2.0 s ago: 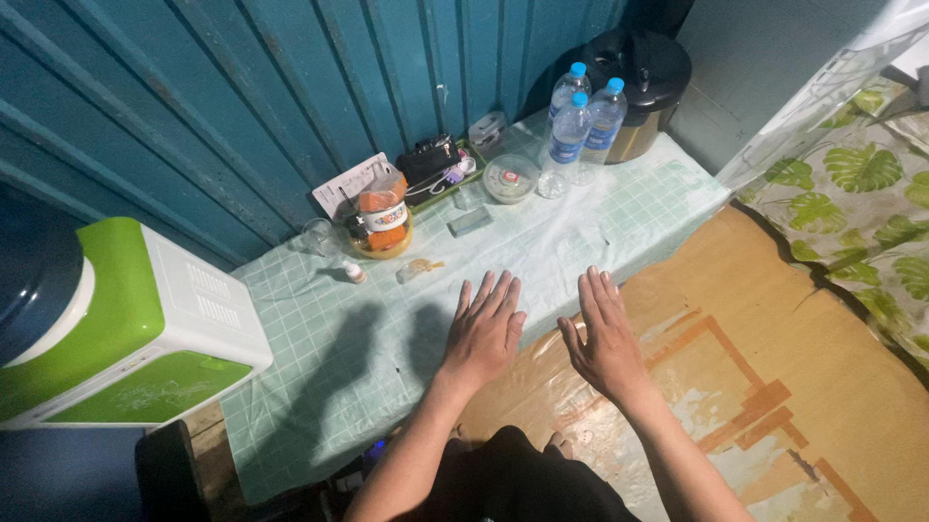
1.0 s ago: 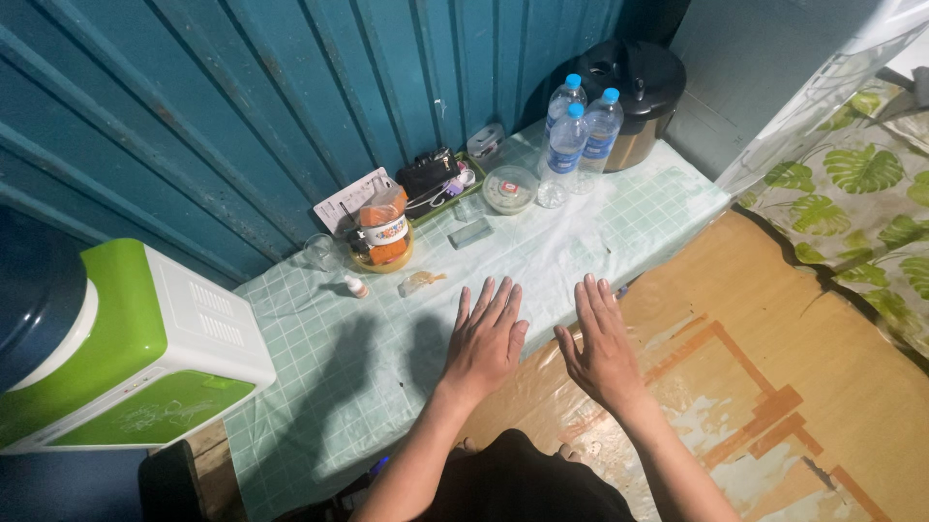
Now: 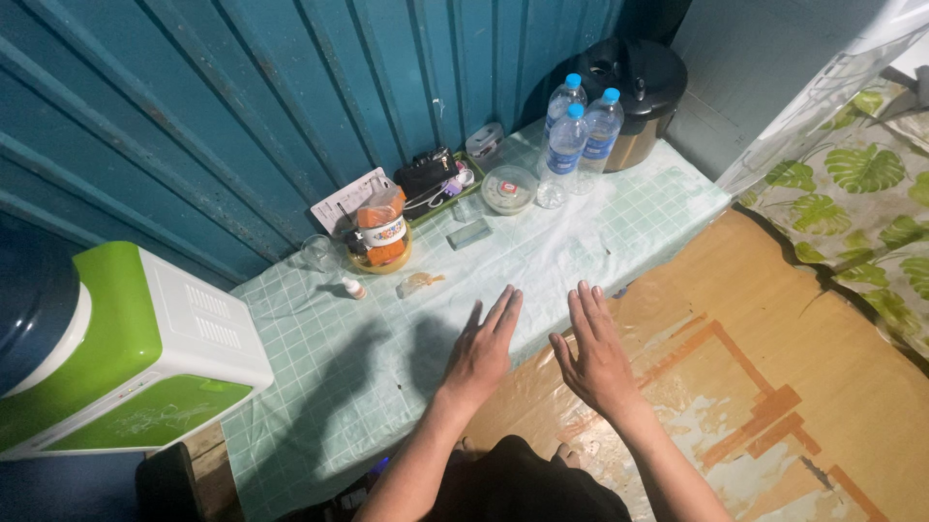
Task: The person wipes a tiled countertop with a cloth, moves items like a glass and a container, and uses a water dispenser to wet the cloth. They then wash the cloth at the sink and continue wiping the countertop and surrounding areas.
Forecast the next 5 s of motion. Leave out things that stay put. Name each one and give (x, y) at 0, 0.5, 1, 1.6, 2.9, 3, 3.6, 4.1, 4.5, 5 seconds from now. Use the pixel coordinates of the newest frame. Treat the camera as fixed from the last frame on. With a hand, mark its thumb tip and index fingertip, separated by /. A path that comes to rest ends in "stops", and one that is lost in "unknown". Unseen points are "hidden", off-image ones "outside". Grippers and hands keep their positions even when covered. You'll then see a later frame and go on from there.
crumpled clear plastic wrapper: (420, 283) (420, 283) (420, 283) (420, 283) (434, 277) (443, 271) (600, 282) (778, 337) (915, 350) outside
left hand: (495, 333)/(516, 290) (502, 339)/(530, 297) (546, 336)/(557, 306) (490, 356)/(505, 319) (432, 291)/(431, 290) (443, 288)/(440, 286) (590, 293)/(581, 274) (756, 330)/(751, 327) (880, 346)/(866, 347) outside
right hand: (553, 336)/(572, 292) (555, 337)/(573, 290) (590, 338)/(599, 299) (571, 318)/(567, 304) (458, 283)/(456, 284) (469, 278)/(469, 278) (605, 294)/(625, 284) (779, 370)/(782, 340) (898, 366)/(910, 350) outside

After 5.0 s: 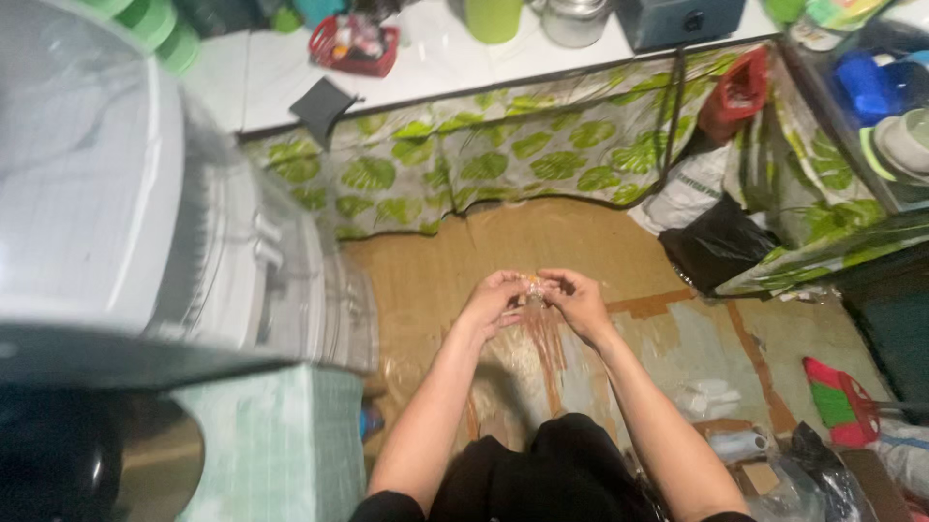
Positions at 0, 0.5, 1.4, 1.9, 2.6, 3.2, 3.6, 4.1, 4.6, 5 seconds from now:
crumpled clear plastic wrapper: (533, 289) (645, 175) outside (734, 23) hidden hidden hidden hidden hidden hidden
left hand: (525, 284)/(522, 281) (640, 197)/(633, 183) (721, 20)/(721, 14) (719, 30)/(708, 40) outside (606, 109)/(602, 120) (519, 270)/(496, 260) (380, 462)/(361, 462) outside outside
right hand: (543, 291)/(541, 274) (641, 195)/(640, 193) (748, 26)/(755, 25) (715, 57)/(719, 55) outside (615, 86)/(612, 81) (521, 211)/(507, 207) (370, 372)/(336, 370) outside outside

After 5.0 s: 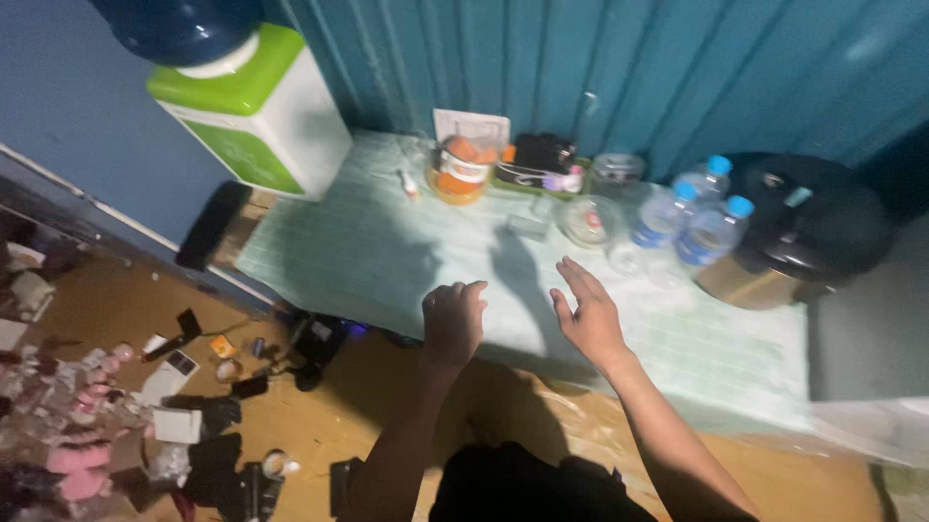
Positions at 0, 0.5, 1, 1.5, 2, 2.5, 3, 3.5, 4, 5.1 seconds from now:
clear drinking glass: (417, 151) (417, 151) (417, 151) (407, 145) (413, 148) (403, 120) (475, 230) (575, 511) outside outside
left hand: (485, 302)/(483, 284) (406, 233)/(398, 210) (368, 164)/(361, 143) (404, 162)/(393, 135) (412, 160)/(407, 132) (402, 129)/(409, 107) (454, 224)/(480, 201) (556, 501)/(602, 471) outside outside
right hand: (553, 292)/(557, 264) (473, 226)/(476, 200) (413, 161)/(420, 142) (414, 158)/(425, 144) (408, 158)/(422, 148) (426, 158)/(441, 160) (468, 258)/(496, 258) outside outside outside

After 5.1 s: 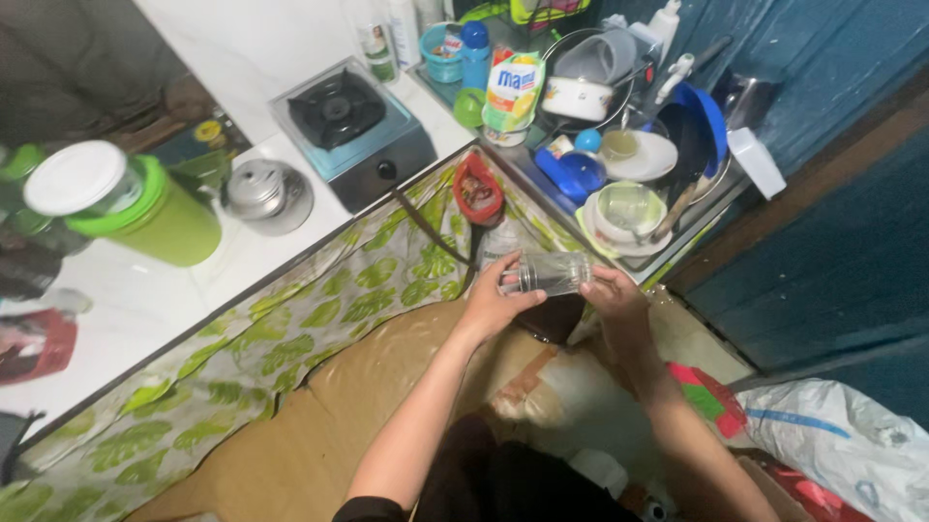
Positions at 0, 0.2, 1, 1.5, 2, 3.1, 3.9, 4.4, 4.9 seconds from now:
clear drinking glass: (549, 273) (574, 214) (629, 150) (616, 154) (602, 119) hidden hidden hidden hidden
left hand: (539, 298)/(517, 254) (564, 236)/(544, 197) (616, 165)/(600, 136) (602, 167)/(583, 140) (577, 133)/(569, 137) outside/(329, 513) outside outside unknown
right hand: (587, 289)/(587, 272) (601, 223)/(603, 212) (646, 151)/(657, 140) (621, 159)/(632, 149) (603, 131)/(605, 100) (370, 440)/(324, 414) outside outside unknown

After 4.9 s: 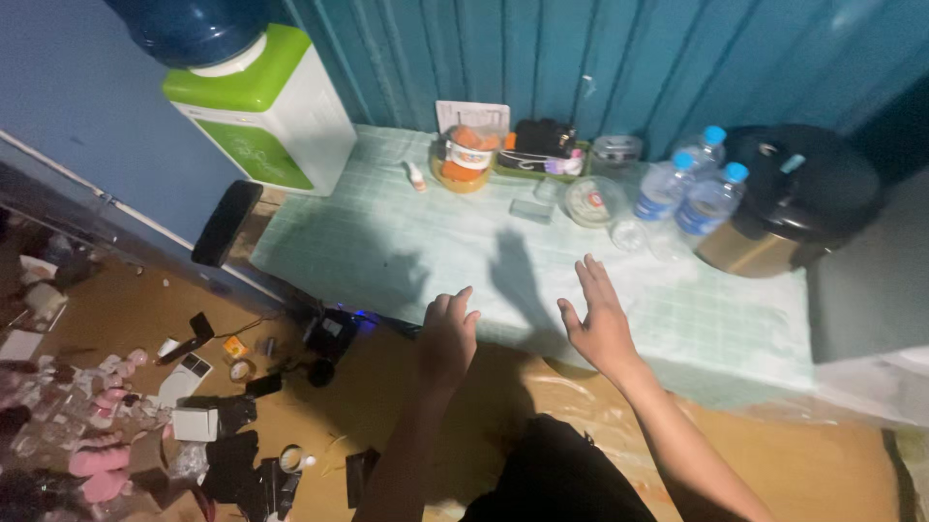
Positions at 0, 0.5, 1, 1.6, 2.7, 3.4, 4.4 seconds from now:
small folded grey-green cloth: (530, 212) (530, 212) (530, 212) (530, 212) (527, 208) (407, 227) (337, 169)
left hand: (477, 315)/(467, 290) (398, 219)/(388, 201) (374, 177)/(366, 167) (405, 142)/(406, 125) (370, 195)/(358, 171) (361, 200)/(352, 178) (307, 220)/(309, 209)
right hand: (561, 304)/(579, 264) (480, 202)/(488, 174) (422, 187)/(433, 170) (416, 214)/(445, 196) (530, 228)/(542, 204) (412, 257)/(412, 234) (352, 197)/(347, 181)

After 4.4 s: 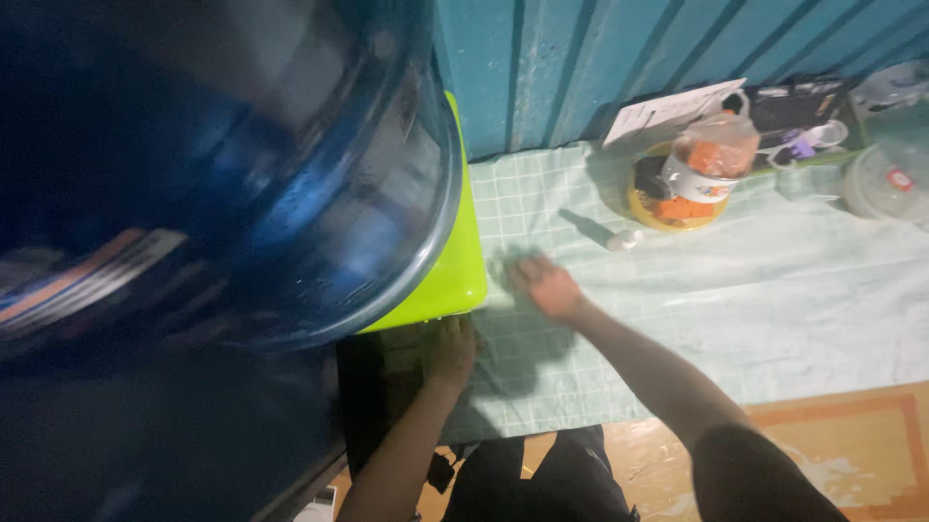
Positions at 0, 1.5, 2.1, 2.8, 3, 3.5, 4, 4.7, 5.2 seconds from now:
small folded grey-green cloth: (520, 271) (552, 331) (553, 327) (559, 346) (559, 346) (559, 346) (563, 327) (389, 314) (465, 292)
green water dispenser door: hidden (424, 314) (356, 376) (359, 394) stops
left hand: (470, 334)/(462, 317) (474, 331)/(484, 302) (448, 416)/(400, 418) (420, 310)/(413, 300) (414, 311)/(407, 302) (387, 317)/(388, 300) (420, 316)/(409, 310) (400, 326)/(407, 308) (422, 318)/(407, 306)
right hand: (531, 288)/(512, 269) (555, 343)/(541, 324) (546, 333)/(544, 315) (452, 298)/(444, 297) (442, 312)/(445, 303) (408, 313)/(412, 297) (561, 320)/(560, 305) (407, 324)/(396, 308) (474, 306)/(470, 286)

